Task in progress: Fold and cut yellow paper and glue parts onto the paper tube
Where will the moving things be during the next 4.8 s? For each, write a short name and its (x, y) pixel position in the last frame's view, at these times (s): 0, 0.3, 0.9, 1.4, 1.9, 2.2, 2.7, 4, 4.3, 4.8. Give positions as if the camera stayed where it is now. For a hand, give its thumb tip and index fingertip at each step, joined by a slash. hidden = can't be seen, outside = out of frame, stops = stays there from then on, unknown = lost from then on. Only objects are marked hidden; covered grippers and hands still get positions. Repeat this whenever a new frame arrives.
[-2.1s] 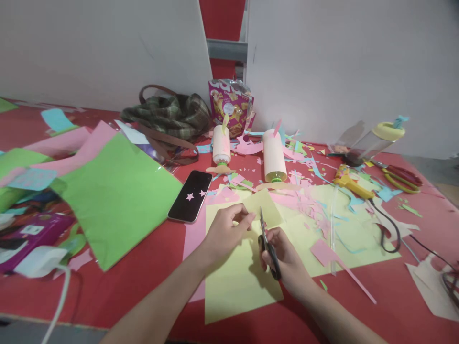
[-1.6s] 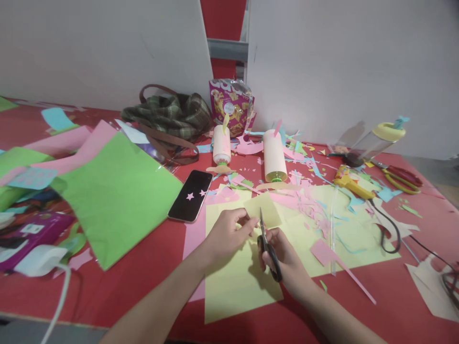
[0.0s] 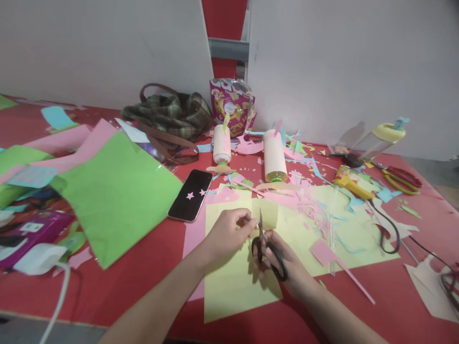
small yellow paper piece: (265, 214) (266, 214) (268, 216) (268, 217) (270, 216) (271, 215) (269, 214) (267, 224) (267, 226) (264, 227)

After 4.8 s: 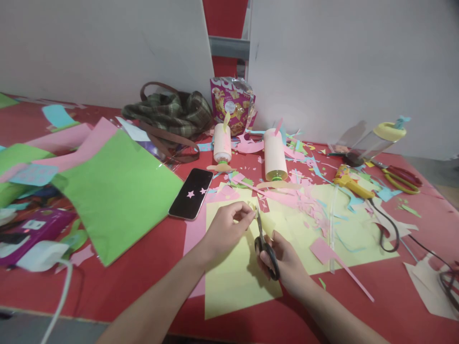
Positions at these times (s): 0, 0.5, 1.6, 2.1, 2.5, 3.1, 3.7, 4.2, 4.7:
left hand: (255, 213)/(254, 223) (253, 213)/(252, 221) (254, 214)/(253, 223) (253, 213)/(253, 221) (253, 215)/(253, 223) (254, 216)/(254, 224) (253, 219)/(253, 226) (257, 218)/(256, 228) (260, 221)/(257, 231)
right hand: (260, 251)/(271, 251) (258, 252)/(271, 251) (267, 252)/(261, 254) (272, 251)/(265, 254) (270, 259)/(258, 251) (275, 253)/(264, 251) (273, 252)/(264, 254) (272, 246)/(266, 252) (270, 248)/(267, 250)

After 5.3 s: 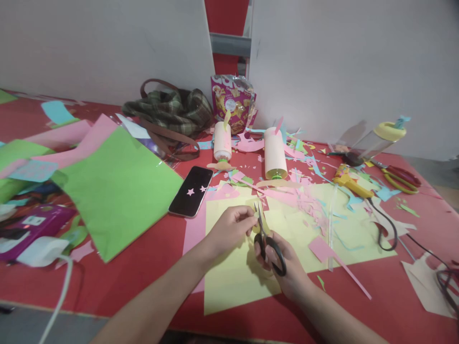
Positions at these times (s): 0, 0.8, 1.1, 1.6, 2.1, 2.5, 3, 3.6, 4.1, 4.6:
black-handled scissors: (263, 237) (263, 241) (263, 241) (265, 244) (269, 248) (272, 247) (276, 250) (281, 243) (280, 227) (280, 228)
small yellow paper piece: (260, 220) (255, 213) (254, 214) (253, 212) (253, 215) (255, 218) (258, 224) (270, 236) stops
left hand: (257, 219)/(252, 230) (250, 222)/(243, 230) (248, 223)/(243, 231) (250, 225)/(241, 232) (248, 230)/(237, 233) (247, 233)/(238, 236) (252, 238)/(247, 245) (252, 234)/(245, 238) (233, 205)/(231, 214) (229, 200)/(228, 203)
right hand: (266, 248)/(264, 248) (265, 254)/(272, 255) (267, 256)/(273, 256) (270, 258)/(278, 256) (274, 260)/(281, 255) (277, 264)/(289, 254) (281, 266)/(294, 253) (283, 254)/(299, 247) (281, 238)/(296, 239) (279, 238)/(295, 240)

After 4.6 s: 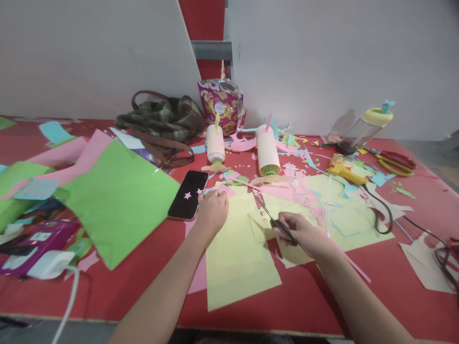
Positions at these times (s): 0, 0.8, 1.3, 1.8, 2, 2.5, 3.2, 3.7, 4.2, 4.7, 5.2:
black-handled scissors: (275, 222) (275, 220) (282, 211) (279, 225) (276, 240) (279, 233) (311, 201) (298, 201) (288, 211) stops
small yellow paper piece: (262, 226) (262, 226) (265, 223) (268, 222) (263, 218) (255, 216) (231, 191) (236, 194) (247, 203) (245, 210) (244, 211)
left hand: (225, 199)/(225, 203) (223, 196)/(227, 192) (224, 197)/(228, 192) unknown
right hand: (274, 231)/(290, 231) (275, 228)/(289, 229) (281, 219)/(292, 224) (288, 238)/(289, 232) (285, 257)/(286, 244) (290, 251)/(288, 240) (315, 199)/(314, 203) (306, 202)/(300, 208) (305, 217)/(291, 223) (304, 219)/(292, 222) (299, 220)/(291, 222)

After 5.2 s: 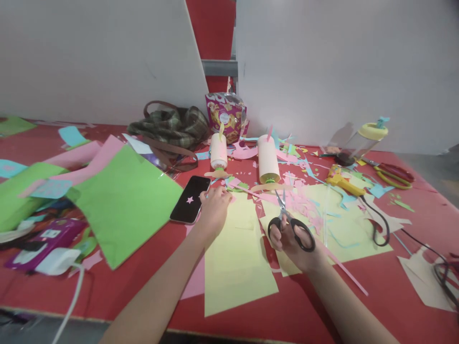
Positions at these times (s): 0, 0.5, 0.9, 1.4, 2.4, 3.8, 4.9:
black-handled scissors: (285, 219) (285, 218) (285, 218) (282, 217) (261, 202) (263, 211) (268, 210)
small yellow paper piece: (242, 217) (242, 217) (242, 217) (242, 217) (246, 207) (250, 219) (250, 206)
left hand: (229, 200)/(232, 203) (232, 198)/(232, 201) (230, 198)/(231, 199) (235, 203)/(238, 205) (244, 212)/(246, 216) (249, 215)/(250, 219) (248, 208)/(247, 212)
right hand: (294, 228)/(287, 229) (293, 228)/(287, 229) (294, 227)/(289, 229) (284, 228)/(286, 226) (254, 202)/(264, 199) (256, 217)/(267, 209) (260, 211)/(274, 209)

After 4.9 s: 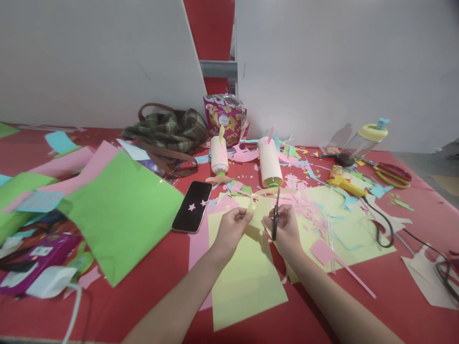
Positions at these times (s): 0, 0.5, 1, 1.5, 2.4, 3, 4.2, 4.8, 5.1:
black-handled scissors: (275, 216) (277, 215) (274, 217) (271, 217) (271, 217) (270, 217) (270, 233) (274, 231) (273, 230)
small yellow paper piece: (255, 211) (260, 215) (262, 217) (258, 214) (255, 216) (254, 217) (242, 195) (257, 195) (260, 198)
left hand: (255, 215)/(253, 218) (257, 218)/(253, 232) (261, 221)/(259, 233) (254, 222)/(256, 232) (258, 221)/(255, 234) (258, 222)/(254, 236) (250, 205)/(251, 217) (260, 206)/(259, 218) (263, 205)/(262, 218)
right hand: (267, 218)/(281, 215) (269, 216)/(282, 213) (263, 222)/(279, 218) (262, 227)/(275, 217) (262, 226)/(275, 215) (261, 227)/(273, 216) (262, 240)/(270, 234) (273, 238)/(273, 233) (275, 237)/(273, 232)

